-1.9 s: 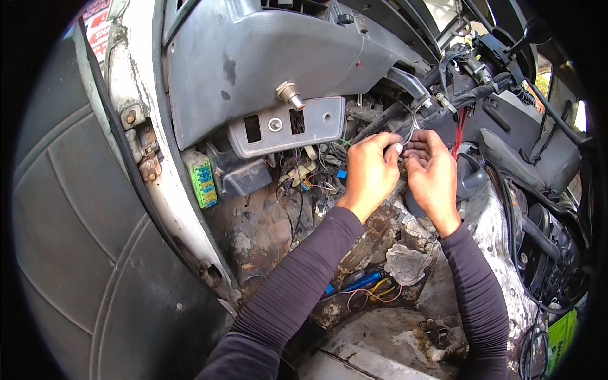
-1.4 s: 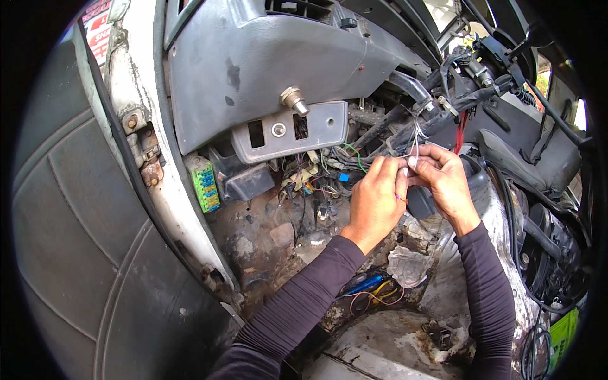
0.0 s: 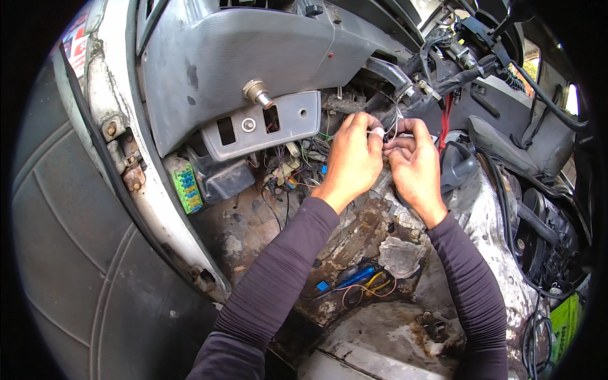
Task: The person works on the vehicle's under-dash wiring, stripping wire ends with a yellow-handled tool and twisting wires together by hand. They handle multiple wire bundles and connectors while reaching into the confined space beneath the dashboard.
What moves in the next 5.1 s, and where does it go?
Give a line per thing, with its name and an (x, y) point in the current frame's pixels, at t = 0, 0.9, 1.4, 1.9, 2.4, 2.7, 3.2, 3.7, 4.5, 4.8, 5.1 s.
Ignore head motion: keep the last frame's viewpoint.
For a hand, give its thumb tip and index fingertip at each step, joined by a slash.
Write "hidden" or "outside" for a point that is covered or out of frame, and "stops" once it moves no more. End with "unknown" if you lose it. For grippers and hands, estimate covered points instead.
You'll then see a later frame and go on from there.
long thin black wire: hidden (353, 215) (351, 224) (339, 224) (353, 217) (353, 215) (353, 215) (343, 211) (350, 183) (348, 190) (346, 197)
left hand: (376, 133)/(373, 127) (386, 146)/(389, 132) (383, 141)/(378, 134) (367, 146)/(371, 132) (374, 150)/(383, 131) (382, 148)/(389, 131) (382, 136)/(390, 119) (381, 135)/(383, 127) (383, 133)/(380, 127) (376, 134)/(374, 128) (384, 148)/(385, 137)
right hand: (397, 149)/(395, 130) (395, 149)/(401, 148) (391, 149)/(396, 148) (391, 149)/(395, 135) (382, 142)/(395, 140) (389, 141)/(393, 141) (395, 132)/(401, 135) (399, 142)/(393, 129) (392, 140)/(396, 120) (400, 153)/(402, 124) (393, 154)/(394, 132)

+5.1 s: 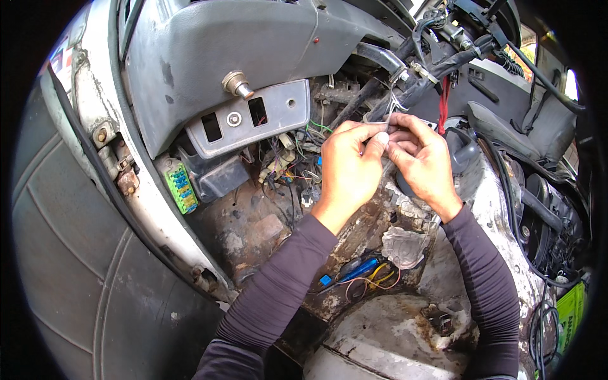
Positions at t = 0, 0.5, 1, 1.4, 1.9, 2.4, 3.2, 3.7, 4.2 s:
long thin black wire: (344, 189) (341, 201) (344, 194) (340, 205) (335, 219) (346, 196) (343, 201) stops
left hand: (380, 136)/(381, 125) (383, 134)/(389, 118) (377, 121)/(379, 111) (369, 128)/(366, 122) (370, 135)/(374, 123) (377, 125)/(378, 112) (376, 146)/(380, 137) (372, 132)/(379, 122) (379, 129)/(380, 112)
right hand: (391, 142)/(390, 119) (396, 130)/(393, 124) (389, 125)/(387, 114) (384, 139)/(383, 122) (390, 135)/(387, 125) (388, 123)/(390, 117) (385, 146)/(384, 130) (394, 128)/(397, 122) (391, 126)/(393, 121)

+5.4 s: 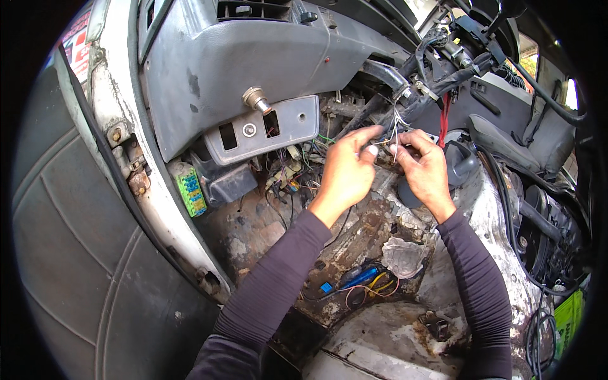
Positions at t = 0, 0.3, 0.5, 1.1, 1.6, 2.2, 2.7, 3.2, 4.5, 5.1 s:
long thin black wire: (346, 221) (350, 225) (345, 234) (331, 252) (341, 241) (357, 225) (367, 234) (364, 232) (367, 215) (371, 209)
left hand: (372, 147)/(378, 133) (373, 148)/(376, 133) (367, 176)/(363, 168) (359, 199)/(355, 190) (355, 159)/(351, 151) (372, 148)/(370, 139) (381, 158)/(380, 147) (383, 151)/(379, 144) (377, 138)/(379, 142) (380, 138)/(380, 141)
right hand: (394, 145)/(394, 139) (398, 148)/(398, 142) (405, 201)/(398, 199) (367, 203)/(361, 190) (399, 154)/(400, 146) (391, 144)/(389, 135) (388, 150)/(391, 153) (400, 150)/(392, 147) (390, 142)/(377, 130) (390, 141)/(376, 131)

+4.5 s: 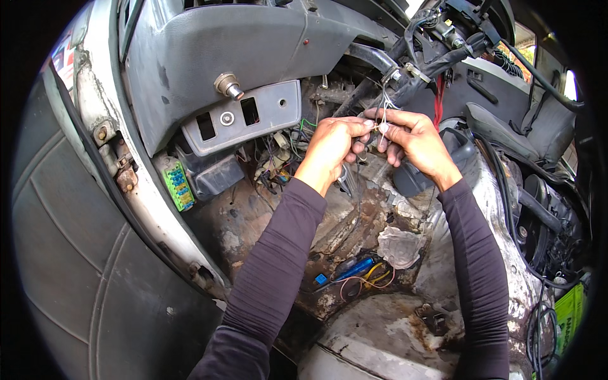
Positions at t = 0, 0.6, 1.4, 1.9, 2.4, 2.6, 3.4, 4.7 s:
long thin black wire: (359, 204) (363, 198) (365, 204) (370, 212) (377, 203) (375, 211) (363, 210) (365, 208)
left hand: (368, 124)/(370, 128) (370, 124)/(371, 127) (372, 135)/(373, 132) (377, 140)/(376, 139) (382, 143)/(373, 128) (378, 136)/(375, 131) (376, 142)/(369, 130) (373, 130)/(369, 124)
right hand: (381, 127)/(368, 116) (381, 126)/(366, 117) (382, 128)/(376, 128) (380, 126)/(386, 130) (387, 125)/(391, 126) (382, 124)/(392, 127) (383, 127)/(373, 123) (369, 122)/(381, 119)

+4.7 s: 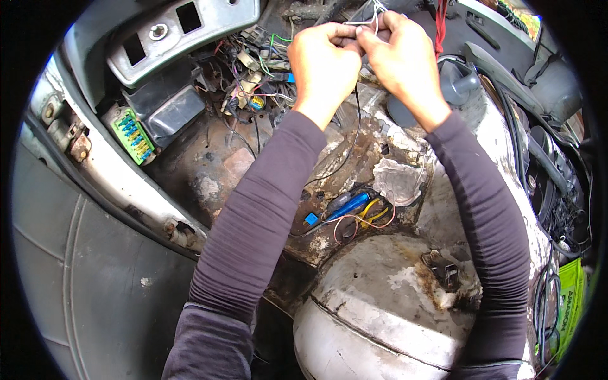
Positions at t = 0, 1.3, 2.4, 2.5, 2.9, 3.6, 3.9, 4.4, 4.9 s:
long thin black wire: (357, 133) hidden (358, 129) (358, 129) (358, 130) (363, 121) (359, 120) (367, 117) (360, 127)
left hand: (362, 42)/(356, 36) (272, 264)/(270, 252) (365, 39)/(359, 22) (364, 40)/(358, 23) (359, 41)/(357, 31) (355, 47)/(356, 35) (360, 47)/(363, 35) (354, 38)/(362, 32) (365, 45)/(365, 34)
right hand: (356, 31)/(372, 31) (495, 240)/(502, 232) (375, 34)/(377, 29) (375, 35)/(376, 29) (372, 44)/(374, 35) (367, 50)/(370, 51) (378, 56)/(375, 44) (366, 51)/(375, 46) (383, 67)/(371, 47)

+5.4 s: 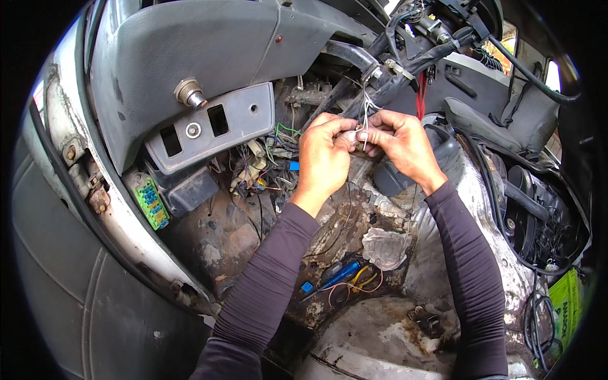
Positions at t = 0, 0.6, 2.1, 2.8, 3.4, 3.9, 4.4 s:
right hand: (359, 133)/(363, 135) (360, 150)/(374, 153) (363, 134)/(372, 135) (353, 122)/(362, 137) (370, 131)/(368, 116) (371, 133)/(379, 133) (349, 126)/(364, 135)

